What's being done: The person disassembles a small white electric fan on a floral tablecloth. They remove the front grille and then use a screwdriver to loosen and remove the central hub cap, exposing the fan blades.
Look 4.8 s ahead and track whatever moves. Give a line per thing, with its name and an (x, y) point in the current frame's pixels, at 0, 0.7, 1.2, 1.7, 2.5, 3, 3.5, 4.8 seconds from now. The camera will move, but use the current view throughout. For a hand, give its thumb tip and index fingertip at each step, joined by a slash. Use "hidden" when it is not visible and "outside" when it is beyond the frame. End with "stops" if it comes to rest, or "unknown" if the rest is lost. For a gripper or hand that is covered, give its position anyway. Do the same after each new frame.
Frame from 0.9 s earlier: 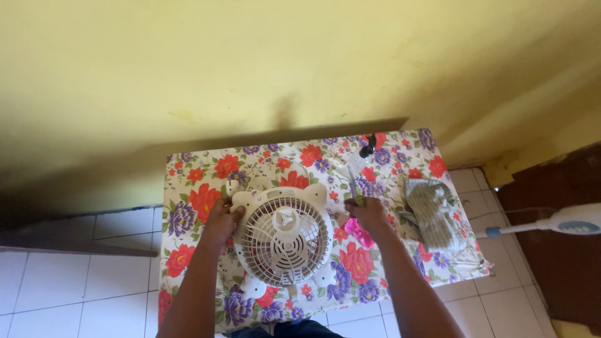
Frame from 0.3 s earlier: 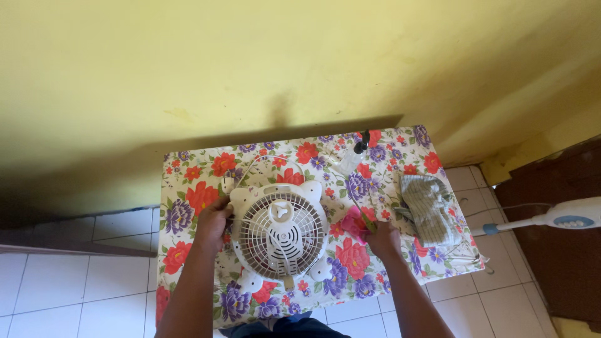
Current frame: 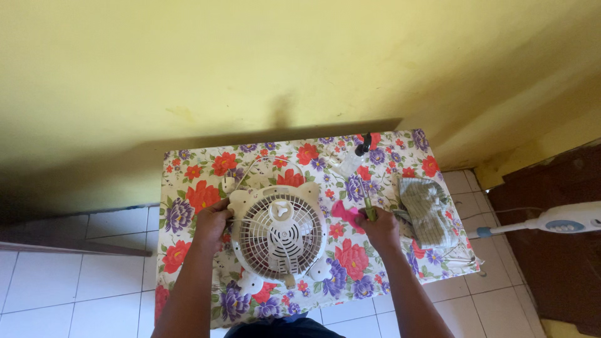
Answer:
small white electric fan: (281, 238) (281, 238) (281, 238) (295, 236) (291, 242) (290, 243) (289, 243) (283, 247)
green-handled screwdriver: (368, 204) (293, 163) (241, 173) (259, 177) (258, 176) (259, 175) (265, 174) (352, 200)
large pink plastic fan piece: (347, 215) (263, 190) (214, 194) (218, 202) (251, 188) hidden hidden hidden
left hand: (233, 211)/(234, 197) (225, 204)/(226, 200) (209, 185)/(225, 191) (215, 200)/(225, 201) (237, 189)/(253, 198) (230, 191)/(253, 200) (248, 206)/(254, 203) (245, 211)/(245, 215)
right hand: (357, 217)/(362, 213) (279, 180)/(286, 171) (233, 185)/(239, 177) (265, 192)/(270, 188) (260, 196)/(261, 192) (259, 192)/(261, 188) (263, 192)/(264, 187) (343, 211)/(355, 218)

